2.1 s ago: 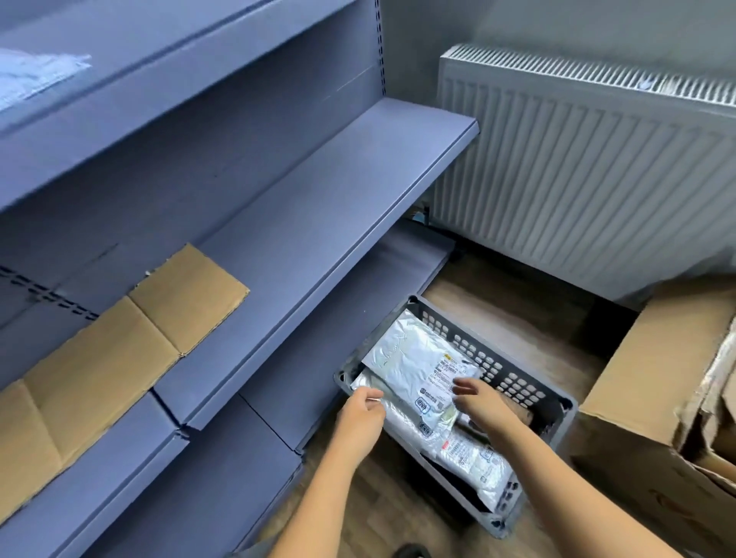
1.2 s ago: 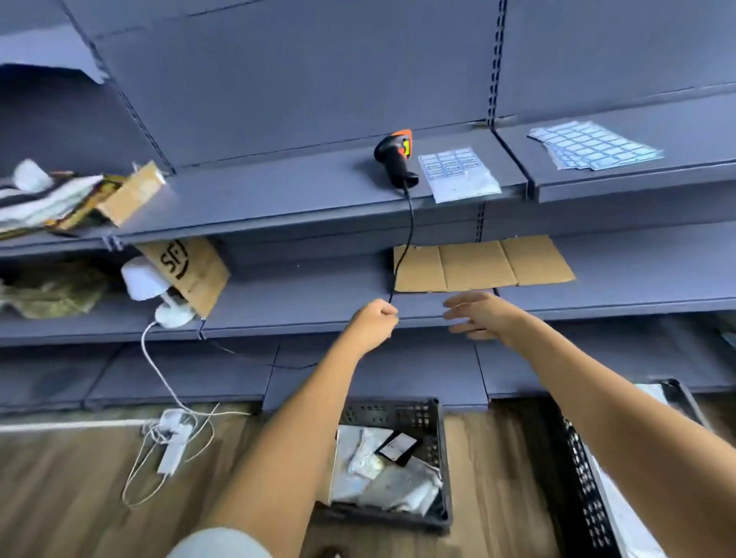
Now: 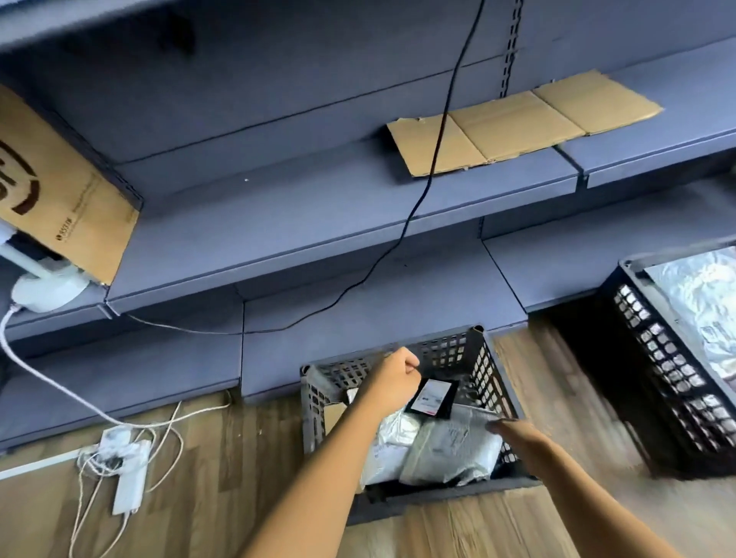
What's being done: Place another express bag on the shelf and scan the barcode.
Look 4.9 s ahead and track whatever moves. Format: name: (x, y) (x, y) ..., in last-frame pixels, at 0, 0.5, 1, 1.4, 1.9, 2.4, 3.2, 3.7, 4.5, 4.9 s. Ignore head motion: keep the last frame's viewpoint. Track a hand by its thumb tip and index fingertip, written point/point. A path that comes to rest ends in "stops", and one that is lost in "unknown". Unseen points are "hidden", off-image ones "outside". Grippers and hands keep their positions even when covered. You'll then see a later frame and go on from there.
large white bubble mailer: (451, 451) (444, 443) (466, 337) (377, 142) outside outside outside outside hidden hidden
left hand: (411, 369)/(421, 364) (392, 408)/(401, 403) (370, 352)/(378, 340) (328, 259)/(273, 171) (220, 86)/(212, 75) outside outside outside outside outside
right hand: (491, 432)/(493, 432) (469, 444)/(476, 448) (529, 328)/(492, 316) (522, 74)/(432, 97) outside outside outside outside outside outside

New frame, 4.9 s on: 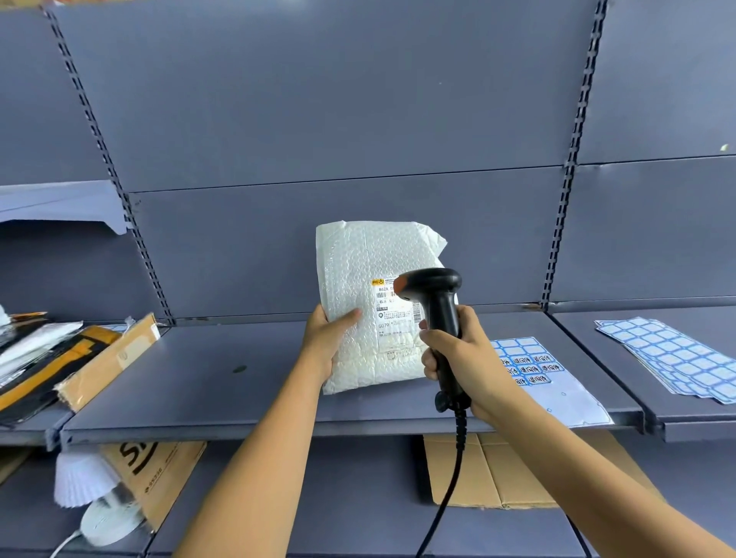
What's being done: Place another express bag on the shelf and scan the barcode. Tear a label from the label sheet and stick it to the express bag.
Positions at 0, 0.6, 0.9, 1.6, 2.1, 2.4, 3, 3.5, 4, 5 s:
large white bubble mailer: (373, 304) (380, 316) (364, 348) (397, 383) stops
black and orange barcode scanner: (438, 319) (483, 317) (456, 350) (487, 347) stops
partly used label sheet with handwriting: (549, 382) (549, 382) (549, 382) (549, 382) (534, 378) (528, 360) (524, 367) (519, 366) stops
small blue-bordered sticker label: hidden hidden hidden hidden hidden (519, 358) (494, 334) (487, 336) (480, 338) hidden
left hand: (362, 308)/(349, 298) (352, 318)/(338, 307) (333, 339)/(321, 332) (352, 372)/(329, 378) (342, 379)/(311, 376) (384, 357)/(383, 348) (512, 338)/(508, 325) (496, 343)/(497, 336) (490, 341)/(496, 330) (490, 334)/(487, 348)
right hand: (421, 334)/(430, 321) (466, 318)/(474, 311) (441, 371)/(452, 351) (516, 366)/(560, 359) (531, 395)/(562, 383) (534, 364)/(529, 354) (515, 336)/(510, 327) (504, 332)/(500, 330) (498, 343)/(499, 333) (504, 344)/(505, 337)

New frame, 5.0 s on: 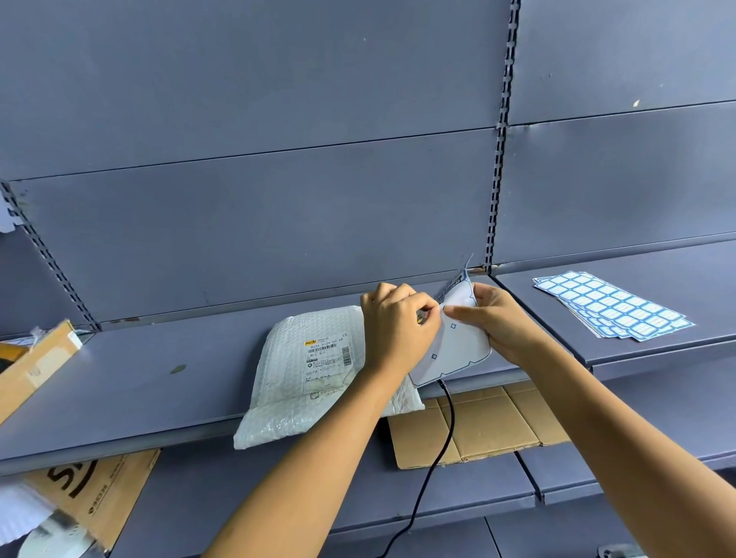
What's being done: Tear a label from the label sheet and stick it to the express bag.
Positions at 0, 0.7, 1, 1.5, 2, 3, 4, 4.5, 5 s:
partly used label sheet with handwriting: (457, 334) (446, 295) (451, 299) (452, 306) (481, 326) (483, 366) stops
small blue-bordered sticker label: hidden hidden (427, 299) (434, 307) (423, 307) (374, 324) (386, 358) stops
left hand: (431, 302)/(429, 317) (430, 306)/(438, 308) (427, 309)/(433, 311) (422, 310)/(425, 311) (410, 312)/(416, 314) (366, 334)/(367, 336) (356, 365)/(367, 361) (374, 361)/(381, 361) (413, 360)/(419, 360)
right hand: (444, 311)/(445, 304) (455, 314)/(448, 297) (458, 316)/(450, 298) (457, 323)/(455, 305) (499, 343)/(519, 325) (376, 319)/(391, 332) (391, 351)/(407, 350) (494, 343)/(490, 351) (506, 367)/(542, 343)

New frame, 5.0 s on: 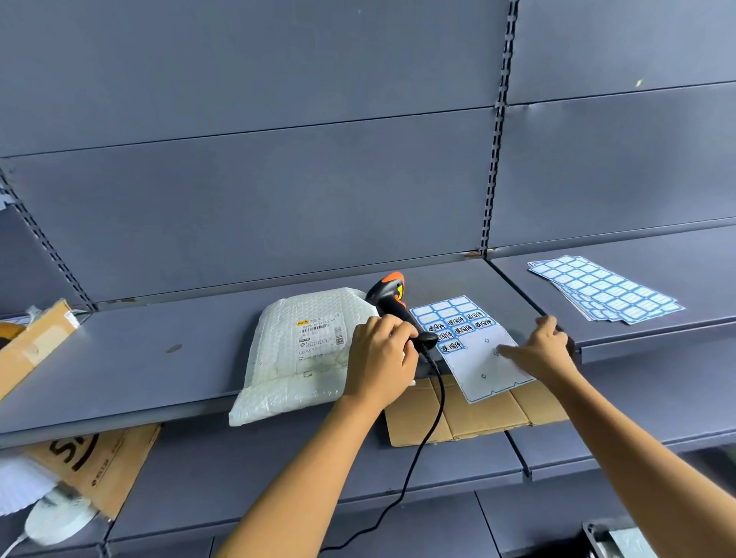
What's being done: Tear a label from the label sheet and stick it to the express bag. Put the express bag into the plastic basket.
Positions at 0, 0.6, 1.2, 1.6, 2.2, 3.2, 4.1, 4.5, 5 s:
large white bubble mailer: (308, 354) (308, 354) (308, 354) (324, 349) (299, 357) outside outside outside outside
partly used label sheet with handwriting: (471, 347) (571, 306) (571, 307) stops
small blue-bordered sticker label: (378, 335) (378, 335) (378, 335) (378, 335) (358, 359) outside outside outside outside
left hand: (404, 340)/(410, 340) (458, 330)/(462, 331) (435, 311)/(437, 312) (271, 349)/(234, 362) (237, 378)/(232, 377) outside (695, 552)/(691, 544) outside outside
right hand: (496, 349)/(533, 325) (623, 295)/(640, 275) (616, 315)/(629, 297) (412, 329)/(422, 299) (360, 392)/(403, 344) outside outside outside outside

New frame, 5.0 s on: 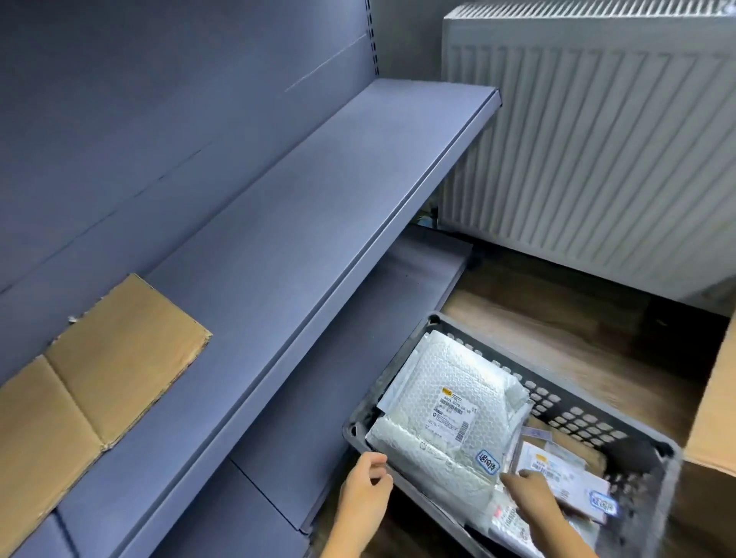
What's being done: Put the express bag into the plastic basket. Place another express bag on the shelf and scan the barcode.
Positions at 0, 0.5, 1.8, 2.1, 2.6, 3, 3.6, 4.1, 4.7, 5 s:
left hand: (388, 472)/(392, 459) outside/(301, 556) unknown
right hand: (500, 481)/(510, 484) (457, 473)/(495, 491) unknown

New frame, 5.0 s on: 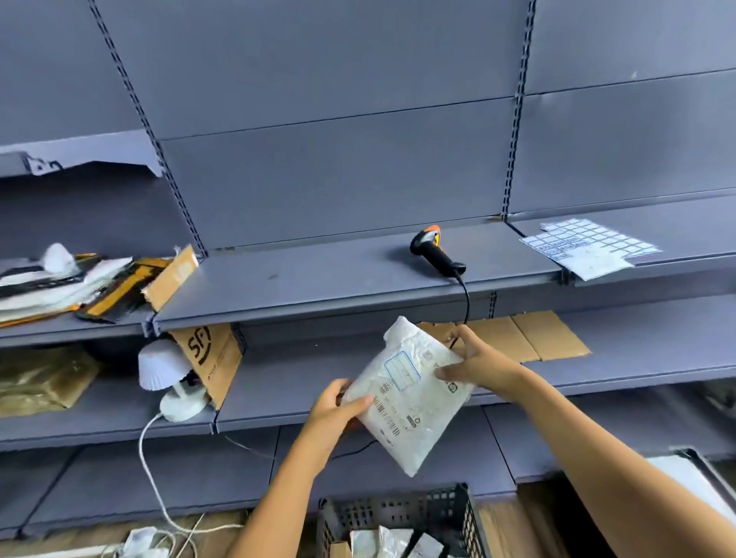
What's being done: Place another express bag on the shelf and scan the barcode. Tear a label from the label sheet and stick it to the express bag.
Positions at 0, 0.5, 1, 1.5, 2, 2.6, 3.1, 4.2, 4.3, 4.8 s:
black and orange barcode scanner: (435, 251) (435, 251) (435, 251) (428, 241) (427, 211) (437, 211) (451, 205) (485, 220) (492, 217) (492, 217)
small white express bag: (408, 394) (382, 305) (354, 273) (367, 255) (373, 240) (388, 242) (394, 243) (424, 257) (435, 253) (527, 237)
left hand: (372, 398)/(366, 386) (342, 318)/(348, 314) (347, 284)/(349, 275) (356, 260)/(356, 254) (367, 246)/(369, 240) (381, 247)/(384, 240) (385, 249)/(388, 241) (413, 256)/(415, 253) (424, 252)/(426, 251) (508, 232)/(505, 229)
right hand: (436, 376)/(443, 347) (403, 325)/(420, 306) (413, 271)/(423, 270) (429, 263)/(440, 242) (419, 217)/(426, 206) (423, 221)/(433, 213) (440, 216)/(452, 207) (464, 246)/(477, 234) (483, 241)/(488, 234) (594, 254)/(589, 254)

